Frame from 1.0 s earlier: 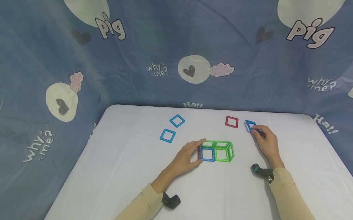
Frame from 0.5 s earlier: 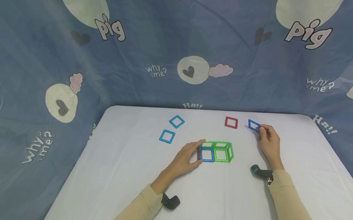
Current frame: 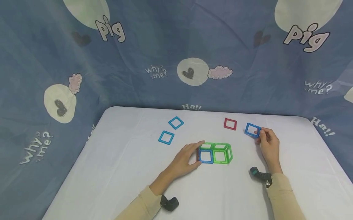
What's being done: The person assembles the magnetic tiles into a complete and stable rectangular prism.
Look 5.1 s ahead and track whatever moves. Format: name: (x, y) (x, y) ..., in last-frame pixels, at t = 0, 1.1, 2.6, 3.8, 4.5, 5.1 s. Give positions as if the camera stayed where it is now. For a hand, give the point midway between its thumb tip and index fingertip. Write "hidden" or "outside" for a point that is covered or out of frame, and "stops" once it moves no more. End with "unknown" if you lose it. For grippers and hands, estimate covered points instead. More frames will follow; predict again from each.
blue square magnetic tile: (253, 130) (253, 136) (253, 133) (244, 137) (233, 142) (226, 146)
right hand: (254, 130) (256, 132) (254, 129) (243, 131) (232, 137) (224, 142)

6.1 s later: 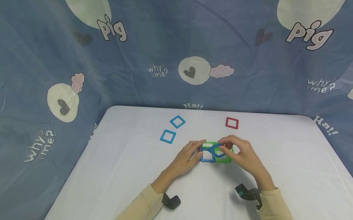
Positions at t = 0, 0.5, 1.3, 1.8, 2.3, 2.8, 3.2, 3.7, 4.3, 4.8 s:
blue square magnetic tile: (218, 150) (215, 153) (212, 155) (210, 157) (209, 159) stops
right hand: (214, 147) (210, 149) (207, 152) (205, 154) (202, 156) (200, 158) stops

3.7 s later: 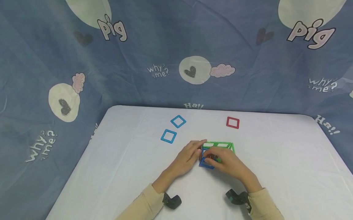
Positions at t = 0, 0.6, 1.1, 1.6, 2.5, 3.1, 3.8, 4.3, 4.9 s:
right hand: (199, 158) (199, 158) (199, 158) (199, 157) (199, 158) (199, 158) (210, 145) (224, 136) (230, 134)

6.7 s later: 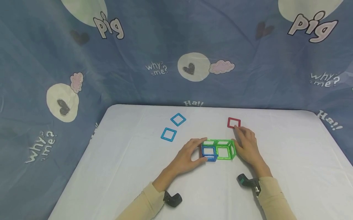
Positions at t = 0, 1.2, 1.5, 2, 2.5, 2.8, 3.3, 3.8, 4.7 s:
red and green two-sided square magnetic tile: (234, 123) (234, 132) (235, 130) (241, 129) (243, 130) (243, 132) (243, 137) (244, 139) (242, 142)
right hand: (228, 132) (229, 137) (232, 134) (241, 129) (244, 129) (244, 129) (242, 130) (241, 131) (238, 134)

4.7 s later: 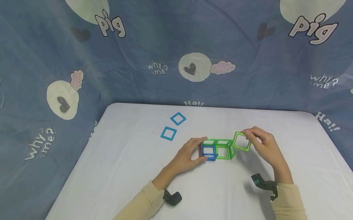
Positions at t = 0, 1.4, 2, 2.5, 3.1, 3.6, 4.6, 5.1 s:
red and green two-sided square magnetic tile: (242, 141) (238, 151) (233, 155) (228, 158) (225, 160) stops
right hand: (238, 134) (232, 147) (228, 152) (223, 155) (222, 157) stops

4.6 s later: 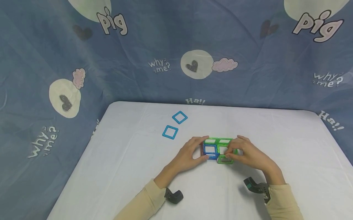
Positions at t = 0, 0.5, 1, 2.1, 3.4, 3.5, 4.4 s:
right hand: (222, 157) (221, 157) (220, 157) (221, 155) (223, 148) (223, 144) (233, 151)

